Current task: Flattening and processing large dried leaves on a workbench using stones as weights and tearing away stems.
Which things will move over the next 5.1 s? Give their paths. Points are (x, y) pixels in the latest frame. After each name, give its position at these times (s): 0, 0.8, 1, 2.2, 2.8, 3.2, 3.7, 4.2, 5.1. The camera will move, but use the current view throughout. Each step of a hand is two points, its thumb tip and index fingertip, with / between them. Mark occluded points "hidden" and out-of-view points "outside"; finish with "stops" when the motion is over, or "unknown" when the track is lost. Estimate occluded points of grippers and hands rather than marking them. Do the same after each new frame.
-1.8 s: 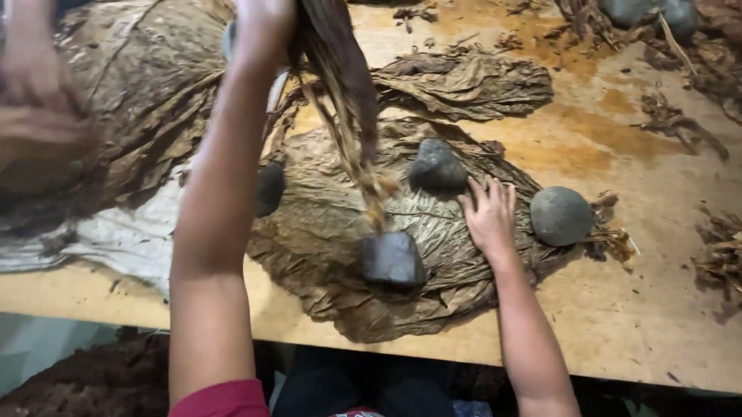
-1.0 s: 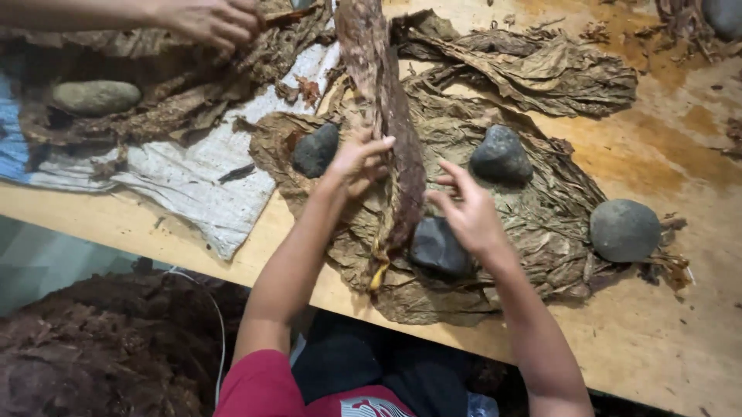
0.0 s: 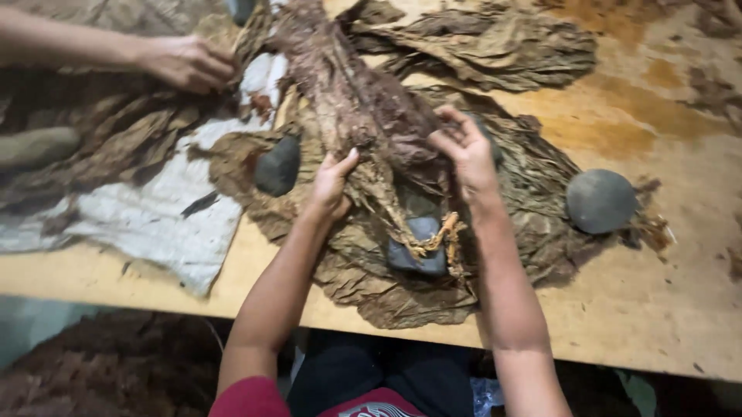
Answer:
large tan dried leaf: (345, 127) (351, 119) (350, 117) (332, 120) (394, 161) (446, 139) (446, 116) (427, 150) (441, 139)
dark purple-brown folded leaf: (394, 122) (442, 97) (514, 58) (498, 67) stops
left hand: (358, 146)/(356, 137) (372, 179)/(362, 146) (361, 171)/(357, 137) (363, 147)/(342, 114) (310, 133)/(314, 125) (344, 144)/(290, 104) (345, 156)/(310, 95) (369, 174)/(358, 134) (334, 174)/(334, 111)
right hand: (431, 135)/(441, 110) (458, 137)/(472, 101) (540, 109)/(574, 78) (384, 168)/(376, 146) (492, 203)/(480, 181) (569, 114)/(568, 109) (589, 91)/(585, 90) (506, 138)/(511, 128) (567, 106)/(561, 111)

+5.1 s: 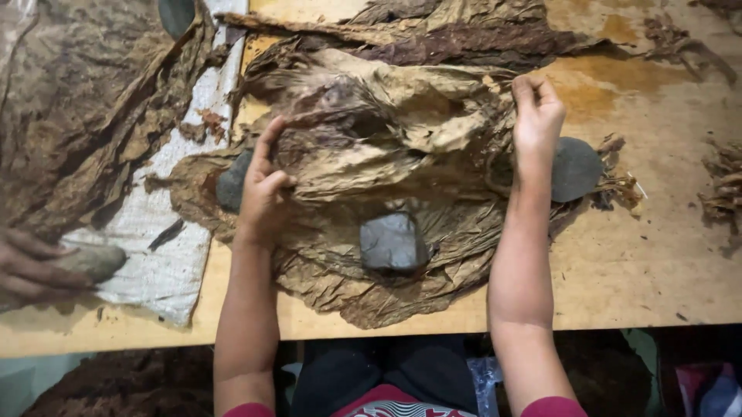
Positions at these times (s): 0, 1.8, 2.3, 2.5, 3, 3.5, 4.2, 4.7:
large tan dried leaf: (394, 130) (375, 43) (393, 111) (401, 114) (397, 89) (374, 190) (351, 185) (363, 178)
round grey stone: (574, 169) (574, 169) hidden hidden hidden hidden (572, 157) (701, 150)
right hand: (516, 76)/(512, 82) (563, 67)/(552, 47) (545, 135)/(524, 127) (548, 140)/(526, 124) (552, 106)/(540, 100) (546, 148)/(530, 144) (531, 178)/(592, 129) (654, 149)/(732, 143)

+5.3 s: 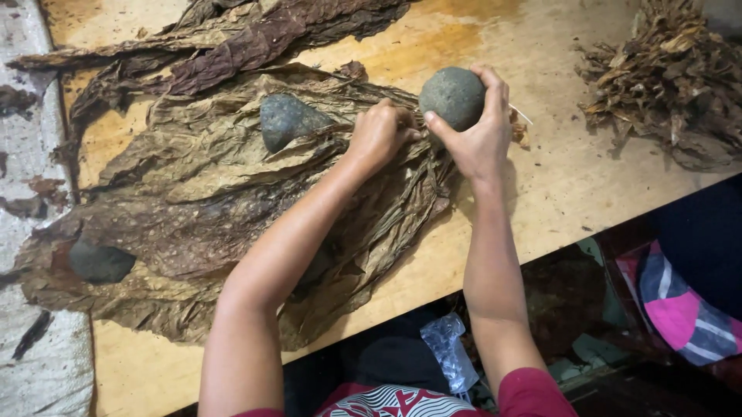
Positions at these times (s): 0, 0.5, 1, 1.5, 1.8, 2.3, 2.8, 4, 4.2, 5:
large tan dried leaf: (243, 208) (264, 196) (258, 215) (258, 210) (256, 198) (281, 186) (278, 188) (251, 216) (257, 216) (258, 213)
round grey stone: (452, 100) (432, 116) (442, 125) stops
triangular speckled grey stone: (290, 120) (290, 120) (283, 117) (269, 85) (310, 51) (288, 101) (281, 112) (289, 116) stops
left hand: (421, 137)/(413, 121) (268, 112)/(264, 109) (291, 176)/(273, 166) (277, 171)/(271, 155) (264, 118)/(267, 132) (271, 79)/(252, 89) (247, 101)/(236, 92) (246, 245)/(243, 209) (256, 245)/(260, 225) (280, 288)/(283, 258)
right hand: (430, 114)/(470, 72) (396, 129)/(438, 73) (270, 144)/(275, 87) (247, 106)/(281, 60) (300, 78)/(338, 26) (268, 122)/(286, 70) (272, 130)/(269, 103) (323, 242)/(306, 242) (334, 261)/(301, 236) (379, 250)/(353, 242)

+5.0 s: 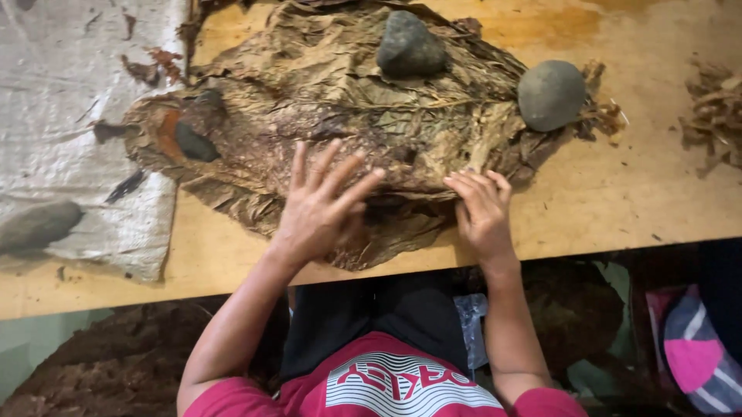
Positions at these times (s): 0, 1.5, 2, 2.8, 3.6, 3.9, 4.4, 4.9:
large tan dried leaf: (365, 127) (342, 121) (347, 127) (336, 131) (349, 136) (353, 124) (339, 126) (345, 123)
square dark stone: hidden (364, 198) (406, 239) (396, 178) stops
left hand: (363, 204)/(384, 172) (407, 149)/(420, 142) (401, 186)/(415, 167) (342, 189)/(336, 188) (281, 60)/(284, 41) (317, 59)/(308, 48) (308, 60)/(307, 35) (297, 85)/(286, 59)
right hand: (461, 197)/(443, 180) (345, 217)/(366, 159) (397, 292)/(403, 216) (387, 214)/(394, 155) (344, 145)/(325, 101) (348, 149)/(333, 100) (334, 172)/(326, 119) (294, 213)/(295, 150)

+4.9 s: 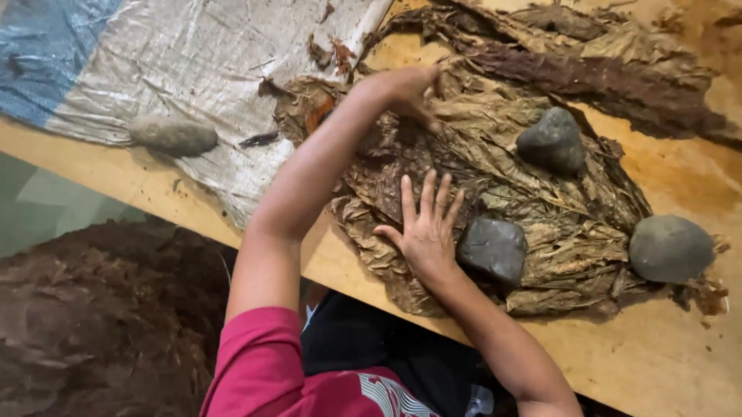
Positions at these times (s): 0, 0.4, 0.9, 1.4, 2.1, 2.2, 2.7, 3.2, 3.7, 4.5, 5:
large tan dried leaf: (458, 174) (459, 173) (456, 171) (458, 165) (465, 171) (464, 163) (462, 172) (476, 178) (451, 171) (458, 175) (458, 175)
small dark oblong stone: (334, 128) (334, 128) (334, 128) (334, 128) (334, 128) (334, 128) (334, 128) (334, 128) (334, 128) (327, 143) (316, 86)
left hand: (438, 123)/(438, 97) (431, 96)/(424, 95) (351, 108)/(345, 95) (344, 98)/(340, 82) (358, 94)/(361, 77) (356, 91)/(360, 68) (371, 71)/(384, 47) (494, 227)/(505, 233) (313, 90)/(316, 71) (332, 136)/(328, 75) (307, 100)/(299, 52)
right hand: (374, 228)/(407, 176) (376, 227)/(400, 180) (375, 226)/(398, 181) (374, 225)/(395, 181) (367, 221)/(385, 169) (366, 221)/(384, 170) (373, 208)/(394, 162) (385, 205)/(393, 194) (382, 206)/(376, 169) (383, 199)/(380, 166) (375, 207)/(372, 174)

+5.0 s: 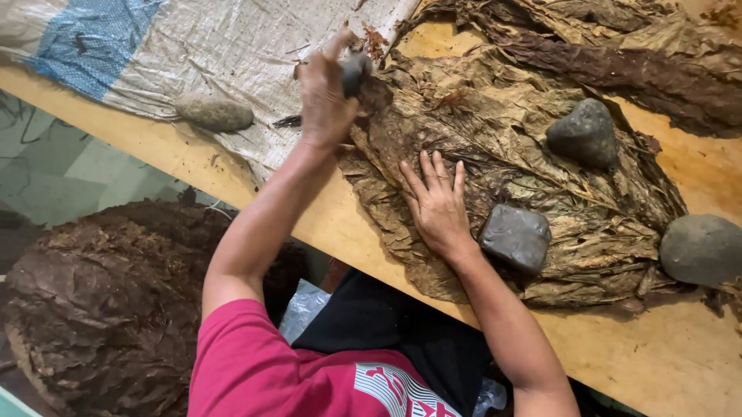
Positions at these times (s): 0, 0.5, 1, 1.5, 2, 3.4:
small dark oblong stone: (354, 73) (401, 106) (381, 125) stops
left hand: (344, 86)/(341, 37) (402, 125)/(384, 57) (454, 142)/(466, 102) (484, 150)/(485, 113) (485, 147)/(492, 112) (537, 39)/outside
right hand: (404, 194)/(403, 161) (397, 198)/(398, 164) (383, 210)/(395, 183) (360, 250)/(380, 217) (369, 246)/(379, 210) (378, 230)/(372, 210)

